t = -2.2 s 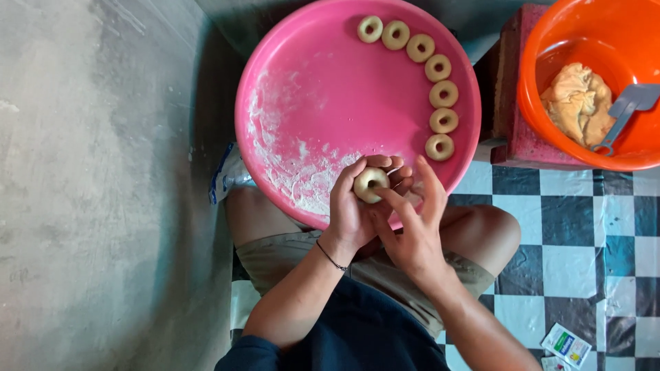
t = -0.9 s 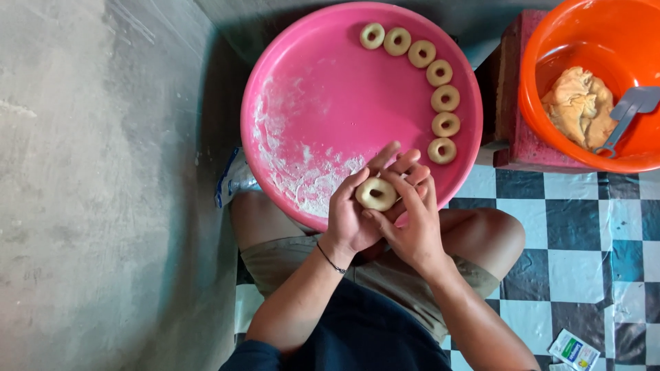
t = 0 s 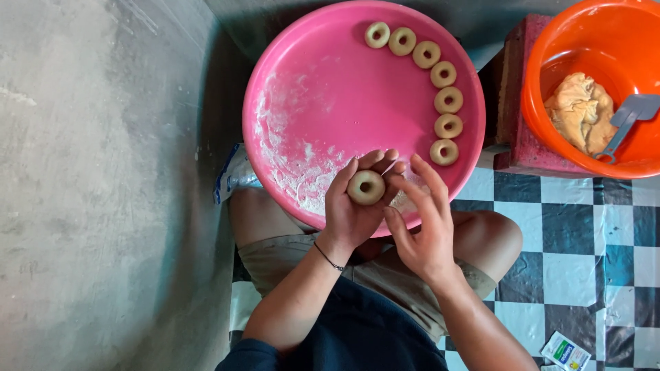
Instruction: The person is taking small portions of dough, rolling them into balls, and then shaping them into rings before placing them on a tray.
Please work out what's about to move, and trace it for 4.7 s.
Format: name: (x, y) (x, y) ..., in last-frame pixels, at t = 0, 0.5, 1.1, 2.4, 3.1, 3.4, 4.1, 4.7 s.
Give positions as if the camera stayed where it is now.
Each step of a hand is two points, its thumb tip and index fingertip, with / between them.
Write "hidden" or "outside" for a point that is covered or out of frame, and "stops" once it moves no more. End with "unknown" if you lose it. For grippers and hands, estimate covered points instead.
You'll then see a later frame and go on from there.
pale dough ring: (366, 188) (376, 193) (372, 188) (373, 200) (372, 201) (373, 201) (370, 191) (370, 197)
left hand: (356, 161)/(381, 151) (367, 167)/(394, 143) (364, 163)/(389, 151) (362, 170)/(393, 154) (363, 175)/(392, 159) (365, 175)/(393, 159) (355, 167)/(385, 143) (355, 162)/(387, 162)
right hand: (382, 206)/(390, 177) (356, 213)/(376, 169) (368, 204)/(374, 186) (354, 222)/(374, 172) (357, 223)/(370, 175) (357, 221)/(372, 174) (366, 210)/(374, 192) (377, 212)/(373, 197)

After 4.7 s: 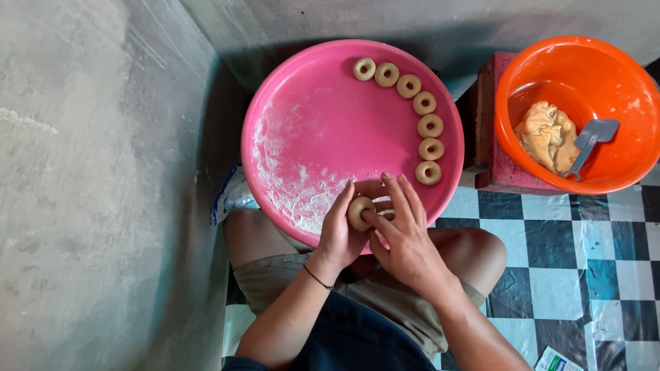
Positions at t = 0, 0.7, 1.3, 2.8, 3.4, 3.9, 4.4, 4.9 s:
pale dough ring: (362, 213) (372, 210) (373, 208) (377, 201) (379, 204) (368, 209) (372, 212) (371, 205)
left hand: (347, 181)/(376, 181) (361, 185)/(391, 159) (364, 188)/(391, 161) (375, 183)/(397, 177) (380, 182)/(402, 176) (365, 182)/(386, 182) (379, 187)/(394, 181) (364, 181)/(390, 180)
right hand: (369, 227)/(365, 213) (355, 232)/(375, 187) (366, 222)/(376, 207) (371, 220)/(379, 200) (370, 219)/(380, 203) (364, 226)/(368, 208) (363, 229)/(370, 211) (365, 223)/(372, 205)

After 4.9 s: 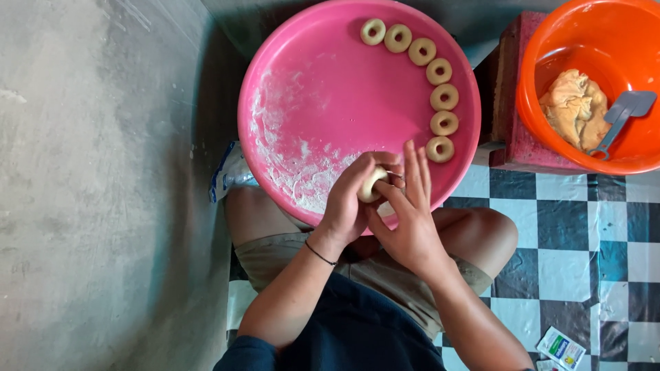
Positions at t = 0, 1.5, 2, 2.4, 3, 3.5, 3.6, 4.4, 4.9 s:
pale dough ring: (373, 184) (367, 188) (370, 189) (369, 192) (370, 195) (373, 191) (381, 196) (384, 218) (395, 203)
left hand: (367, 158)/(395, 158) (370, 160)/(391, 159) (372, 160)/(390, 161) (359, 162)/(391, 142) (365, 167)/(398, 137) (369, 164)/(393, 141) (378, 173)/(402, 145) (362, 175)/(388, 168) (416, 232)/(401, 168)
right hand: (367, 203)/(375, 184) (360, 211)/(365, 188) (364, 205)/(369, 189) (365, 219)/(391, 174) (369, 221)/(384, 171) (369, 214)/(378, 193) (369, 214)/(383, 196) (374, 221)/(384, 198) (444, 195)/(417, 170)

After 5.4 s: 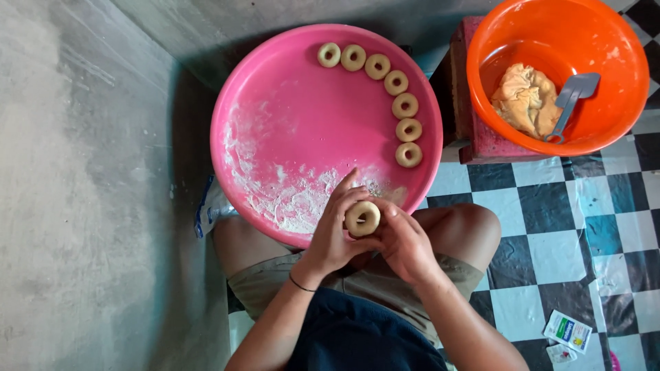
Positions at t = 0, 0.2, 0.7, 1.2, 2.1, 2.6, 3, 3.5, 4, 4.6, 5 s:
pale dough ring: (362, 218) (359, 224) (362, 229) (362, 238) (345, 231) (350, 254) (349, 246) (345, 252) (345, 237) (345, 230) (352, 219)
left hand: (389, 245)/(369, 188) (384, 250)/(375, 197) (383, 249)/(374, 206) (381, 269)/(372, 208) (376, 256)/(360, 214) (371, 283)/(363, 232) (372, 278)/(355, 220) (362, 293)/(354, 231) (371, 264)/(353, 215) (369, 255)/(353, 206) (377, 243)/(361, 203)
right hand: (393, 209)/(369, 197) (390, 208)/(365, 196) (394, 204)/(367, 191) (392, 210)/(369, 185) (376, 219)/(354, 183) (358, 241)/(345, 194) (366, 230)/(357, 189) (367, 231)/(357, 194) (373, 215)/(357, 187) (377, 212)/(358, 183) (381, 205)/(362, 181)

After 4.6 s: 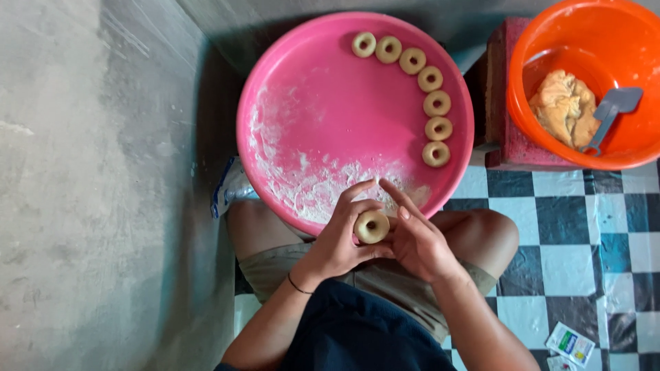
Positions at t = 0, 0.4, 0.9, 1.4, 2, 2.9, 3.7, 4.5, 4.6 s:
pale dough ring: (371, 227) (380, 216) (386, 224) (379, 222) (386, 236) (386, 239) (389, 199) (386, 199) (376, 196)
left hand: (395, 254)/(382, 203) (404, 243)/(391, 200) (400, 251)/(396, 204) (401, 245)/(392, 205) (405, 273)/(406, 222) (404, 270)/(404, 217) (418, 225)/(401, 177) (363, 161)/(404, 152) (363, 157)/(397, 147)
right hand: (405, 211)/(385, 180) (411, 205)/(390, 178) (413, 215)/(398, 184) (406, 217)/(391, 186) (405, 216)/(393, 187) (425, 207)/(399, 183) (432, 184)/(408, 157) (391, 209)/(395, 172) (390, 213)/(392, 185)

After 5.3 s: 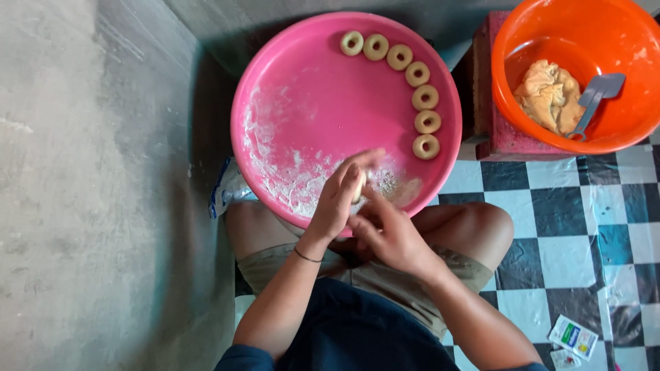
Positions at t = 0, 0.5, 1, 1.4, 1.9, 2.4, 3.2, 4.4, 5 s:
pale dough ring: (357, 187) (358, 192) (369, 183) (359, 195) (350, 190) (356, 200) (346, 202) (342, 170) (351, 217)
left hand: (361, 170)/(378, 150) (356, 174)/(378, 165) (357, 168)/(377, 163) (360, 172)/(370, 175) (345, 169)/(362, 163) (352, 179)/(369, 173) (340, 178)/(363, 181) (325, 143)/(354, 134) (351, 196)/(368, 173)
right hand: (356, 220)/(352, 187) (357, 224)/(352, 197) (361, 217)/(364, 191) (361, 222)/(358, 199) (385, 206)/(376, 197) (369, 221)/(360, 205) (350, 232)/(347, 206) (387, 217)/(375, 215) (396, 216)/(399, 211)

